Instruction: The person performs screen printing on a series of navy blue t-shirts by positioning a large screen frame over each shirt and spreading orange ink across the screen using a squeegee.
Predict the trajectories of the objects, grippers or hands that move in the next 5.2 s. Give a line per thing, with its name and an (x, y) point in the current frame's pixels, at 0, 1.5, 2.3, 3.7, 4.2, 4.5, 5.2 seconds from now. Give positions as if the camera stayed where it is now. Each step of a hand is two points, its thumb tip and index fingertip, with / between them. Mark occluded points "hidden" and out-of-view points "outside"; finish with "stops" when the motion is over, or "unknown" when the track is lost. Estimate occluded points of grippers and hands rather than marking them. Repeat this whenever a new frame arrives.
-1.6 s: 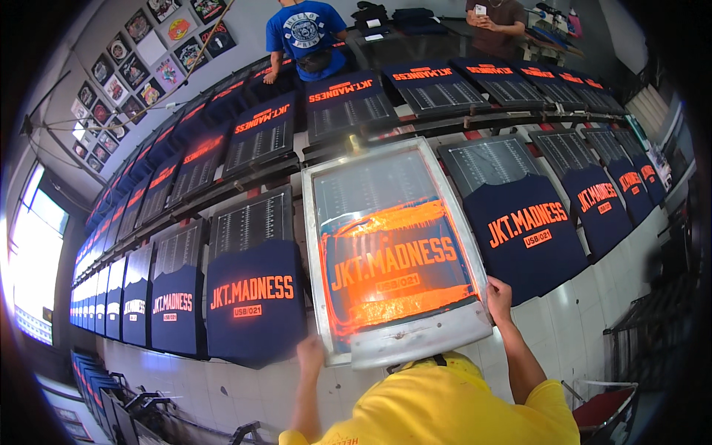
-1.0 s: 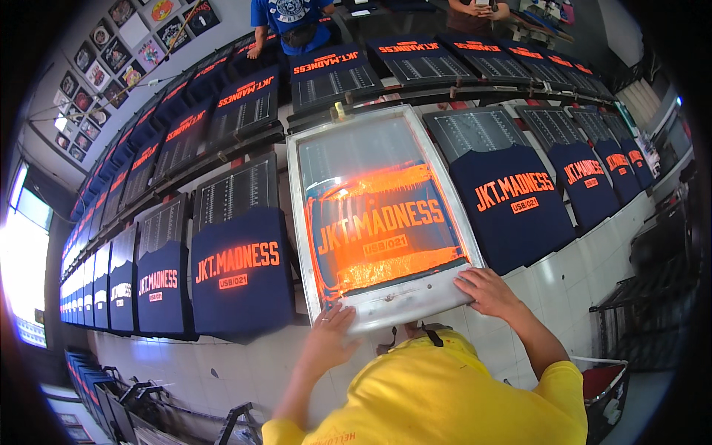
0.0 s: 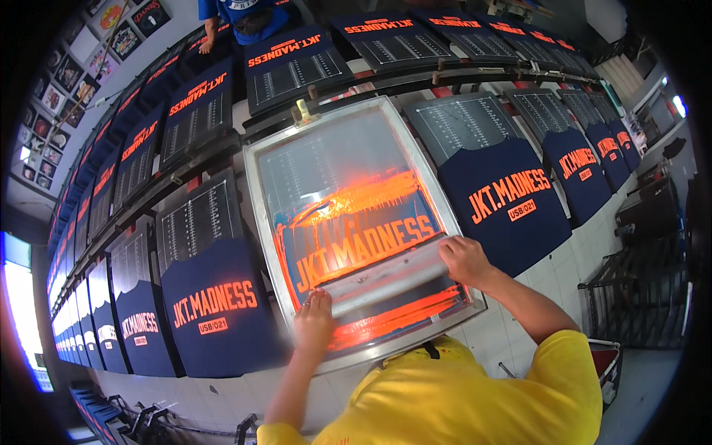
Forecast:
aluminium screen printing frame: (354, 225) (354, 225) (354, 225) (357, 219) (354, 220) (355, 220) (301, 237)
metal-handled squeegee: (385, 281) (372, 297) (334, 197) (393, 328) (394, 329) (394, 329) (326, 362)
left hand: (322, 314)/(326, 296) (312, 323)/(315, 310) (268, 229)/(272, 219) (300, 338)/(294, 328) (293, 333)/(295, 330) (292, 334)/(295, 331) (230, 351)/(235, 347)
right hand: (448, 257)/(445, 252) (440, 278)/(436, 272) (413, 178)/(409, 173) (473, 257)/(473, 250) (470, 248)/(468, 245) (470, 247)/(467, 255) (425, 279)/(425, 292)

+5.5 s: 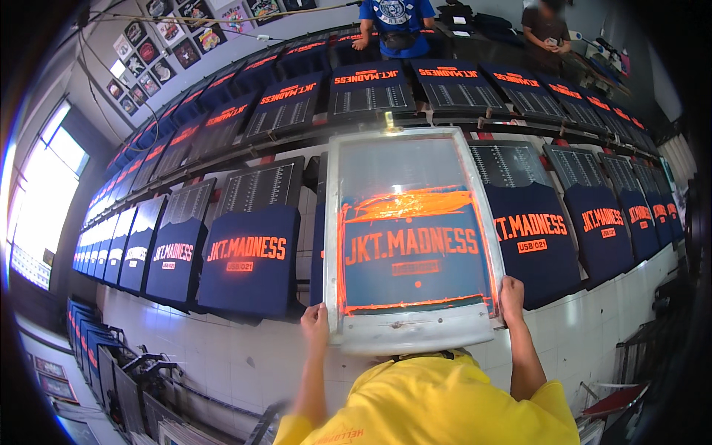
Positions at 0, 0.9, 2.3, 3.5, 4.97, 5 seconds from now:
aluminium screen printing frame: (409, 231) (389, 228) (380, 232) (390, 228) stops
metal-handled squeegee: (416, 332) (387, 320) (380, 326) (381, 305) (396, 266) (396, 275)
left hand: (323, 305)/(324, 306) (300, 296)/(301, 297) (292, 293)/(289, 306) (384, 330)/(397, 342) (387, 333)/(387, 351) (387, 333)/(387, 350)
right hand: (506, 278)/(503, 289) (478, 272)/(474, 281) (466, 275)/(464, 273) (405, 310)/(401, 300) (416, 272)/(417, 264) (417, 280)/(418, 271)

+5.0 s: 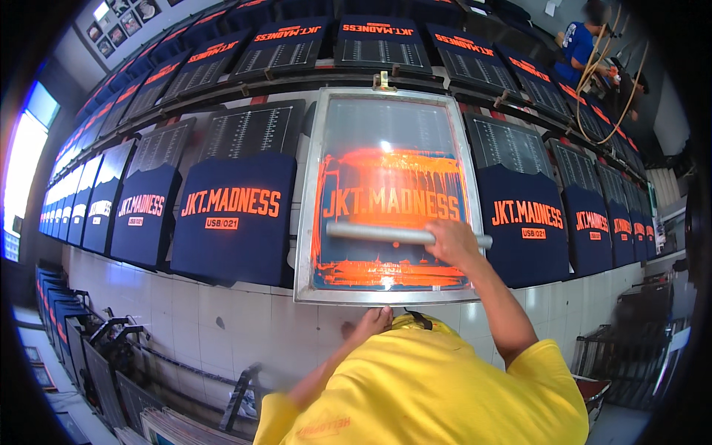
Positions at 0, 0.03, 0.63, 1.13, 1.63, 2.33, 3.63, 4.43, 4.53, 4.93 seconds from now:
metal-handled squeegee: (407, 235) (407, 245) (399, 182) (390, 233) (411, 255) (402, 276) (402, 276) (399, 274) (397, 272) (405, 271)
left hand: (389, 305)/(387, 324) (389, 305)/(387, 324) (392, 305)/(388, 322) (391, 306)/(388, 322) (387, 302)/(393, 315) (385, 305)/(384, 314) (381, 310)/(377, 315) (357, 292)/(359, 272) (345, 283)/(352, 266) (341, 280)/(350, 267)
right hand: (429, 244)/(431, 235) (429, 253)/(431, 243) (414, 195)/(416, 185) (411, 239)/(412, 231) (434, 267)/(434, 253) (426, 283)/(423, 277) (426, 283)/(426, 281) (427, 280)/(426, 274) (427, 278)/(423, 268) (464, 283)/(463, 275)

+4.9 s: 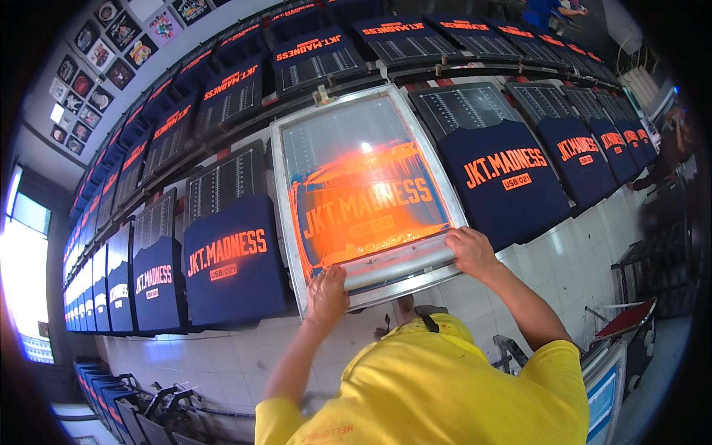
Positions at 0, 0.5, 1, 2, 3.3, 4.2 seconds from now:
metal-handled squeegee: (394, 263) (391, 259) (366, 182) (377, 263) (366, 206) (384, 283)
left hand: (338, 289)/(341, 276) (333, 284)/(339, 269) (314, 209)/(318, 200) (319, 285)/(325, 272) (299, 230)/(305, 219) (328, 305)/(318, 284)
right hand: (457, 255)/(452, 247) (454, 243)/(450, 238) (422, 168)/(417, 161) (444, 249)/(438, 244) (433, 191)/(430, 184) (452, 257)/(456, 238)

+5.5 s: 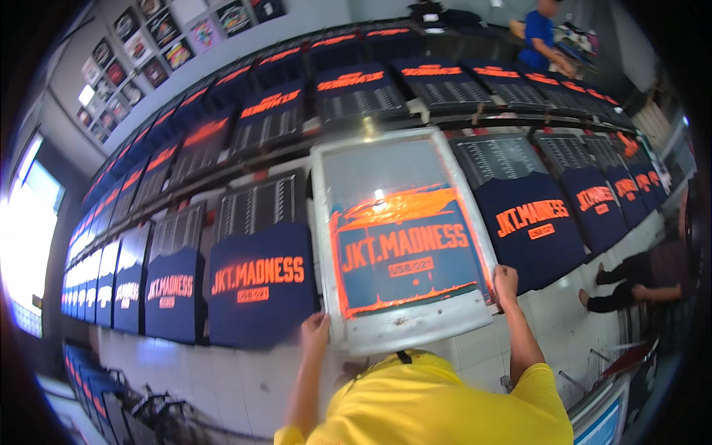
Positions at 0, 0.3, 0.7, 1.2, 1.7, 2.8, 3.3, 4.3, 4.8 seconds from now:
aluminium screen printing frame: (400, 234) (383, 230) (299, 255) (270, 263) (268, 259) (265, 263) (264, 261) (255, 268) (265, 264)
metal-handled squeegee: (418, 325) (395, 330) (309, 348) (284, 345) (281, 341) (274, 343) (267, 346) (263, 345) (258, 332)
left hand: (328, 314)/(329, 315) (302, 315)/(306, 316) (232, 323)/(238, 323) (219, 325)/(224, 326) (216, 322)/(221, 324) (212, 321)/(213, 326) (211, 322)/(210, 329) (236, 365)/(244, 368) (279, 353)/(292, 364)
right hand: (500, 266)/(496, 275) (490, 273)/(486, 281) (405, 303)/(400, 312) (366, 301)/(370, 303) (364, 299)/(366, 304) (355, 299)/(356, 306) (343, 305)/(347, 295) (289, 361)/(273, 344) (275, 338)/(269, 328)

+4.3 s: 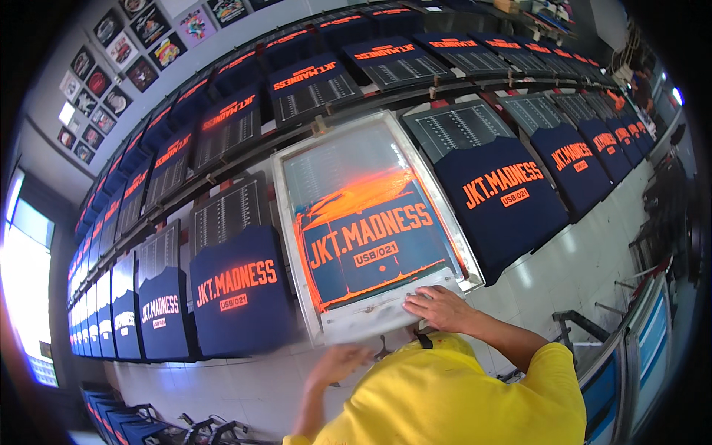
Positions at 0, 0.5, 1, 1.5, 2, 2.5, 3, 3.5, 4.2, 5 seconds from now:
metal-handled squeegee: (392, 310) (386, 296) (362, 209) (361, 219) (391, 258) (364, 203) (391, 264) (397, 277) (400, 290) (396, 289)
left hand: (364, 346)/(368, 349) (397, 320)/(407, 330) (400, 325)/(404, 336) (400, 325)/(405, 336) (399, 324)/(402, 338) (396, 329)/(401, 340) (396, 329)/(400, 341) (393, 321)/(397, 333) (395, 327)/(396, 332) (350, 325)/(345, 307)
right hand: (425, 318)/(407, 303) (411, 295)/(403, 285) (380, 214)/(377, 201) (382, 221)/(375, 210) (412, 251)/(406, 244) (382, 201)/(379, 193) (414, 260)/(407, 254) (417, 281)/(418, 272) (425, 290)/(419, 283) (423, 288)/(417, 279)

